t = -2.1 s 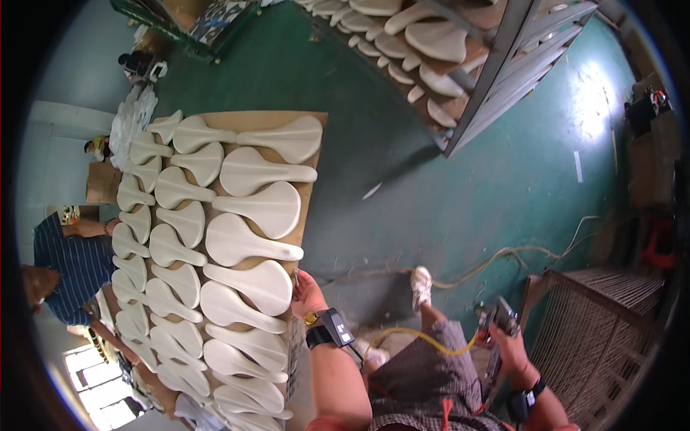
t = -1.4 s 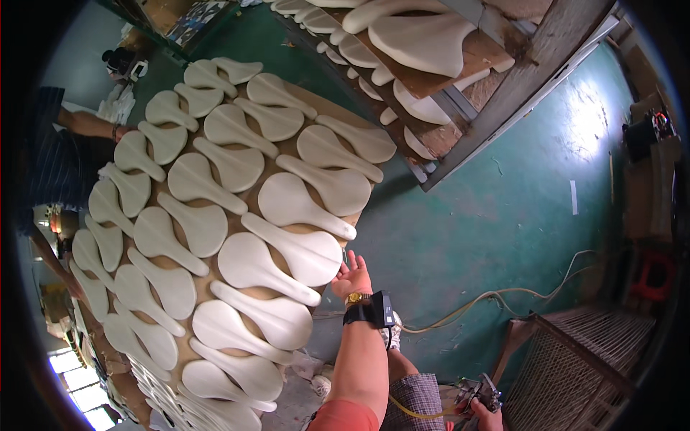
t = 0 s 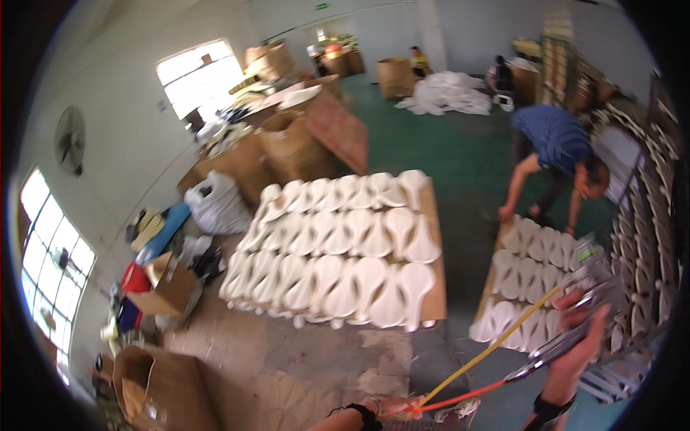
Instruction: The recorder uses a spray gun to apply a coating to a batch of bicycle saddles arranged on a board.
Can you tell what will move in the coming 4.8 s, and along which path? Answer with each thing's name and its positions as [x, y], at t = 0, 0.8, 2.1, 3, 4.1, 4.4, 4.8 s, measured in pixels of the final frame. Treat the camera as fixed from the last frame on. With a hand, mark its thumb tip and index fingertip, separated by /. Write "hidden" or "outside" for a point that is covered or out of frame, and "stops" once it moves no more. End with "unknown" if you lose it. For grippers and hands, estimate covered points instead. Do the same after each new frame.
metal spray gun: [591, 282] [239, 294] [247, 275] [245, 282] [185, 210] [193, 235] [197, 230]
yellow hose: [491, 347] [224, 339] hidden hidden [209, 281] [194, 285] [191, 272]
orange hose: [464, 398] [258, 353] [231, 271] [228, 279] [188, 312] [182, 305] [178, 289]
left hand: [417, 410]/[420, 415] [229, 391]/[233, 396] [267, 210]/[267, 212] [256, 229]/[261, 234] [208, 338]/[217, 345] [184, 323]/[192, 330] [180, 309]/[187, 314]
right hand: [606, 308]/[582, 297] [233, 298]/[237, 301] [239, 273]/[239, 283] [241, 279]/[250, 284] [179, 215]/[190, 218] [189, 241]/[196, 236] [193, 235]/[200, 227]

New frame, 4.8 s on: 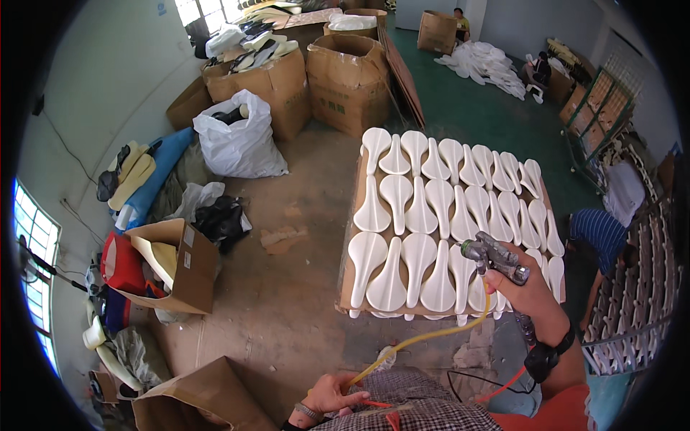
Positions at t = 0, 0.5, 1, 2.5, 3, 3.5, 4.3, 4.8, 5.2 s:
metal spray gun: [496, 256] [510, 269] [511, 319] [547, 283] [557, 242] [543, 311] [526, 394] [547, 375] [565, 306]
yellow hose: [437, 334] [446, 342] [436, 384] [498, 356] [511, 327] [500, 379] outside [489, 406] [524, 378]
orange hose: [503, 386] [509, 398] outside [553, 391] [563, 366] [548, 409] outside outside [550, 411]
left hand: [367, 393]/[360, 388] [371, 384]/[366, 386] [349, 408]/[347, 411] [417, 393]/[409, 395] [444, 380]/[436, 380] [421, 416]/[414, 416] outside outside [434, 419]/[433, 410]
right hand: [491, 270]/[488, 247] [501, 292]/[499, 261] [499, 342]/[500, 312] [543, 299]/[539, 273] [553, 260]/[550, 238] [541, 324]/[539, 300] [516, 414]/[520, 389] [539, 391]/[542, 363] [565, 319]/[564, 293]

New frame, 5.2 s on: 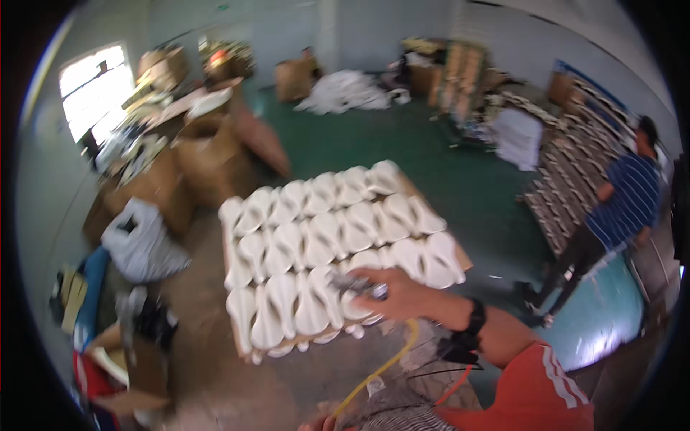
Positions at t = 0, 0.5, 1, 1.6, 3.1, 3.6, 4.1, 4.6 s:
metal spray gun: [358, 284] [362, 227] [372, 266] [387, 315] [385, 235] [401, 278] [411, 312] [428, 340]
yellow hose: [388, 364] [373, 326] [393, 352] [382, 379] [391, 326] [415, 360] [409, 389] [415, 394]
orange hose: [455, 387] [452, 349] [464, 366] [475, 405] [464, 346] [482, 375] [488, 408] [501, 407]
left hand: [337, 424]/[334, 416] [348, 406]/[347, 404] [352, 415]/[351, 414] outside [362, 405]/[360, 407] [365, 416]/[364, 416] outside outside
right hand: [361, 297]/[356, 273] [360, 246]/[357, 232] [370, 279]/[364, 261] [386, 340]/[379, 314] [383, 250]/[380, 235] [397, 293]/[390, 275] [408, 334]/[401, 315] [429, 361]/[419, 339]

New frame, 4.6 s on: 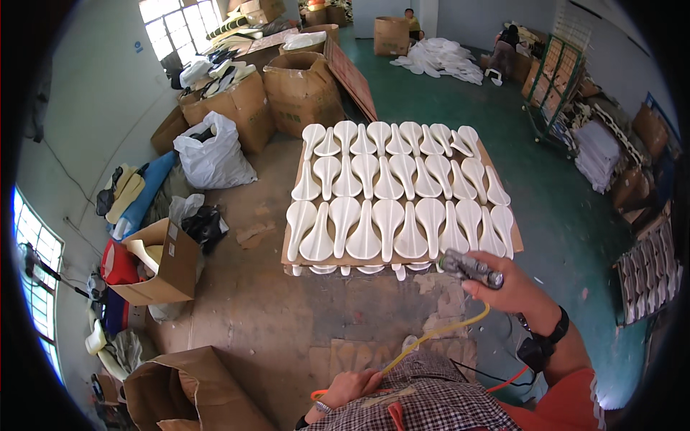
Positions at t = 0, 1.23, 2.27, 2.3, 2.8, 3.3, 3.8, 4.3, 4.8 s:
metal spray gun: [471, 268] [502, 184] [505, 247] [506, 241] [521, 179] [514, 170] [519, 245] [529, 286] [543, 246]
yellow hose: [437, 332] [486, 267] [482, 313] [482, 309] [500, 281] [491, 267] [496, 311] [505, 358] [513, 312]
orange hose: [509, 380] [542, 299] [541, 346] [541, 345] [544, 314] [542, 301] [550, 345] [552, 383] [569, 346]
left hand: [381, 377]/[377, 377] [428, 334]/[422, 338] [419, 359]/[415, 361] [420, 360]/[415, 361] [428, 352]/[421, 357] [433, 349]/[427, 351] [432, 367]/[426, 369] [438, 394]/[432, 393] [461, 369]/[455, 369]
right hand: [466, 290]/[462, 266] [500, 194]/[495, 180] [505, 256]/[499, 237] [505, 251]/[500, 233] [515, 193]/[511, 181] [509, 183]/[506, 173] [519, 254]/[514, 238] [527, 297]/[524, 275] [542, 264]/[536, 245]

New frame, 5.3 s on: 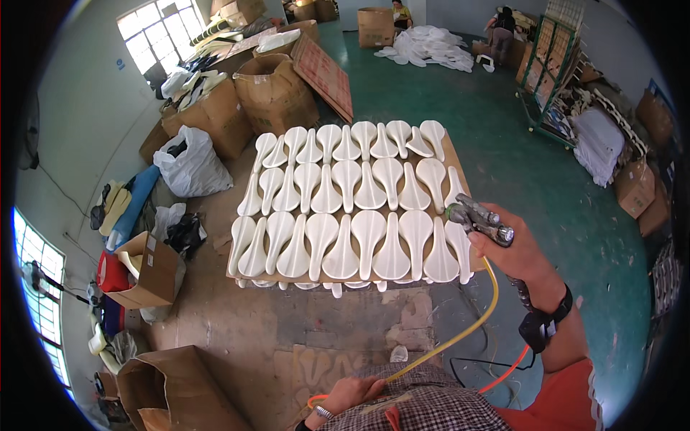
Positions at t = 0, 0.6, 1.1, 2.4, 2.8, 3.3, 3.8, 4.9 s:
metal spray gun: [480, 219] [481, 228] [479, 277] [501, 223] [501, 220] [502, 245] [500, 309] [547, 215]
yellow hose: [458, 338] [457, 313] [458, 340] [469, 328] [477, 327] [466, 331] [449, 372] [512, 320]
orange hose: [507, 373] [520, 358] [521, 375] [520, 370] [523, 364] [517, 384] outside [550, 364]
left hand: [382, 385]/[380, 382] [399, 370]/[392, 370] [399, 372]/[394, 373] [393, 380]/[390, 378] [397, 375]/[394, 374] [397, 381]/[393, 378] [379, 408]/[376, 404] [433, 390]/[425, 386]
right hand: [473, 234]/[471, 213] [477, 243]/[475, 220] [476, 297]/[470, 272] [496, 234]/[496, 212] [495, 232]/[495, 212] [495, 262]/[496, 239] [487, 331]/[492, 305] [538, 231]/[536, 213]

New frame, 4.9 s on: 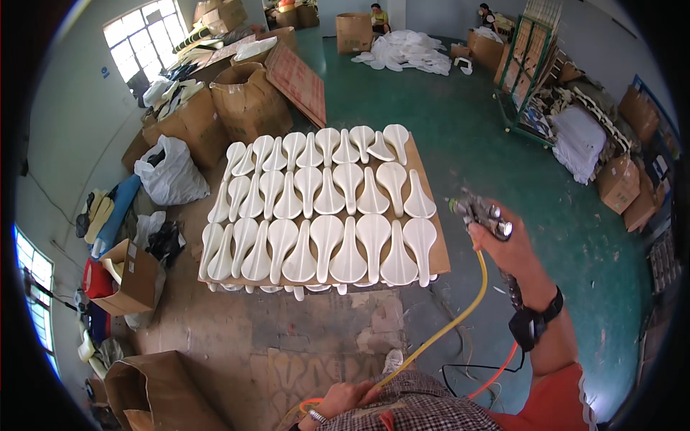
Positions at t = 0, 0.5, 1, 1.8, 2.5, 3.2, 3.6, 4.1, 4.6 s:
metal spray gun: [482, 214] [480, 232] [476, 301] [489, 286] [492, 198] [500, 222] [501, 273] [503, 318] [533, 246]
yellow hose: [451, 324] [449, 319] [459, 373] [456, 361] [465, 308] [473, 320] [467, 353] [456, 368] [485, 343]
orange hose: [498, 373] [507, 369] [509, 404] [505, 409] [512, 354] [519, 364] [515, 396] [511, 421] [521, 389]
left hand: [378, 392]/[372, 389] [389, 389]/[382, 387] [386, 398]/[382, 394] [389, 404]/[383, 402] [397, 388]/[391, 387] [402, 387]/[397, 383] [399, 397]/[392, 395] [397, 404]/[391, 401] [402, 397]/[397, 392]
right hand: [472, 232]/[471, 212] [474, 246]/[472, 227] [472, 315]/[469, 290] [481, 305]/[483, 280] [484, 207]/[483, 196] [492, 237]/[491, 220] [494, 293]/[494, 272] [496, 336]/[499, 311] [524, 259]/[525, 240]

